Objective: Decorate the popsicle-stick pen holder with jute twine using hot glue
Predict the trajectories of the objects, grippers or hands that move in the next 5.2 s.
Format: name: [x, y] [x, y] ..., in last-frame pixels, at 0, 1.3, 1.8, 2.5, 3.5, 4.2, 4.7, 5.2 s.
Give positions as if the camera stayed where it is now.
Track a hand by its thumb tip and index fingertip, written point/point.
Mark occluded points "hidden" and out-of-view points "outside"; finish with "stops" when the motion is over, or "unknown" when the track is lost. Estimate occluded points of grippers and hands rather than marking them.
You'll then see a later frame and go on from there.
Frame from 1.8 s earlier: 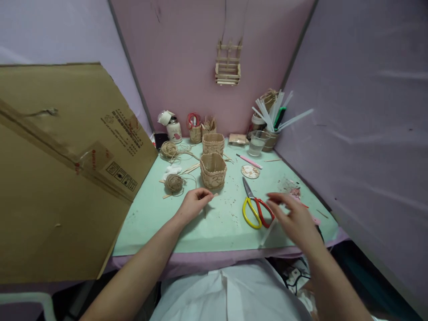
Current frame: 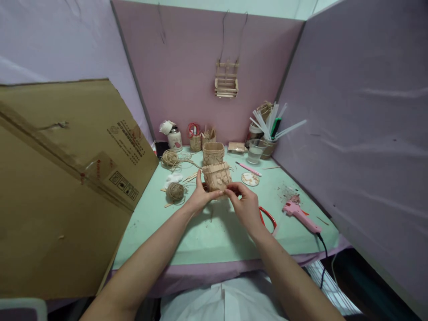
right hand: [227, 188]/[226, 189] [221, 179]/[221, 180] [224, 178]/[224, 180] [218, 179]/[218, 181] [218, 180]/[218, 182] [227, 180]/[225, 182] [220, 184]/[221, 186] [224, 180]/[224, 181]

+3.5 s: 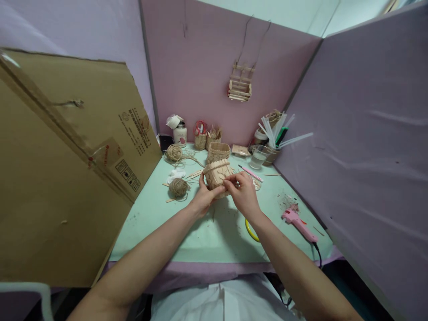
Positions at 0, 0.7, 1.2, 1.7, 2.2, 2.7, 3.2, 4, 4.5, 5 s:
left hand: [227, 186]/[204, 172] [226, 185]/[209, 172] [229, 188]/[199, 169] [230, 190]/[205, 172] [229, 186]/[203, 170] [228, 186]/[203, 170] [222, 180]/[194, 165] [227, 187]/[196, 165] unknown
right hand: [226, 181]/[225, 183] [235, 181]/[233, 183] [227, 184]/[227, 187] [232, 181]/[231, 182] [234, 177]/[233, 180] [234, 177]/[233, 180] [233, 197]/[232, 202] [228, 181]/[227, 184] [228, 185]/[226, 189] [231, 187]/[226, 186]

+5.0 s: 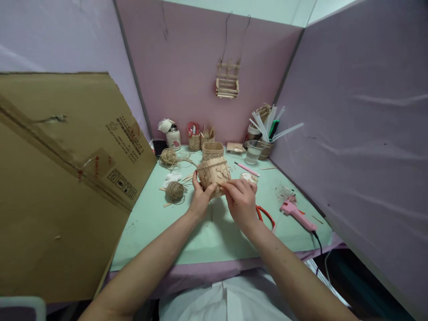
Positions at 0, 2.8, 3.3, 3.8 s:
pink hot glue gun: [294, 212] [261, 203] [254, 208] [252, 205]
right hand: [224, 186]/[220, 185] [267, 209]/[250, 212] [257, 216]/[243, 214] [254, 214]/[242, 212]

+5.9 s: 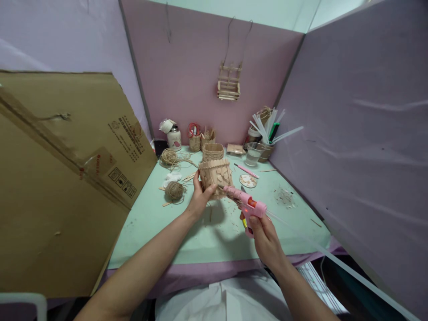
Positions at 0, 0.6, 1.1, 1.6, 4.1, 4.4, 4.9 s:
popsicle-stick pen holder with twine decoration: [216, 177] [214, 178] [213, 178] [203, 170] hidden [209, 176] [207, 176]
pink hot glue gun: [248, 206] [248, 207] [249, 207] [281, 200] [277, 212] stops
left hand: [214, 184]/[199, 168] [215, 184]/[197, 167] [217, 186]/[195, 166] [203, 175]/[186, 165] unknown
right hand: [250, 213]/[241, 219] [251, 215]/[242, 219] [250, 215]/[244, 223] [283, 204]/[280, 201] [223, 174]/[221, 168] [220, 176]/[218, 174] [217, 178]/[216, 179]

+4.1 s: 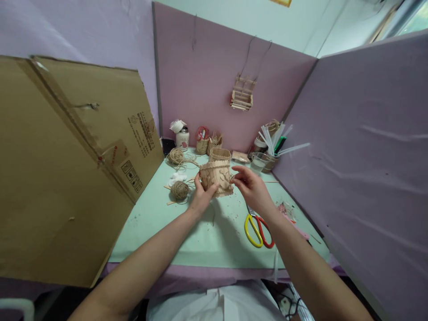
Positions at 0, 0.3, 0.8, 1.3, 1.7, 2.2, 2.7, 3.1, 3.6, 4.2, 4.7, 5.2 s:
popsicle-stick pen holder with twine decoration: hidden [216, 179] [215, 179] [215, 178] [215, 179] [215, 179] [216, 179] [217, 178] [220, 180] [222, 180] [223, 182] [227, 182]
right hand: [233, 179]/[231, 173] [230, 180]/[228, 178] [227, 183]/[225, 183] [228, 183]/[230, 179] [228, 184]/[230, 178] [229, 184]/[230, 178] [228, 186]/[231, 179] [228, 185]/[232, 178] [230, 182]/[236, 177] [230, 185]/[237, 181] [230, 185]/[237, 181] [237, 195]/[244, 179]

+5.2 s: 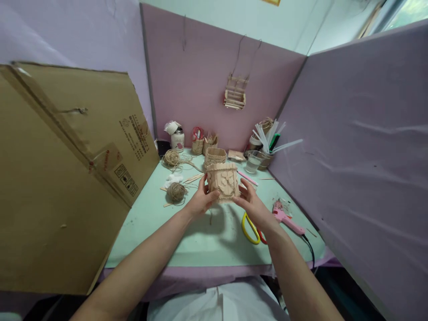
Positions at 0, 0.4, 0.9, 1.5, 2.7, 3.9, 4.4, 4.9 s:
left hand: [220, 190]/[210, 171] [222, 192]/[216, 170] [220, 192]/[208, 169] [219, 189]/[211, 170] [219, 202]/[211, 170] [204, 175]/[200, 185] [204, 184]/[206, 182] [215, 186]/[203, 170]
right hand: [232, 194]/[240, 178] [229, 199]/[243, 177] [227, 201]/[242, 180] [227, 201]/[242, 181] unknown

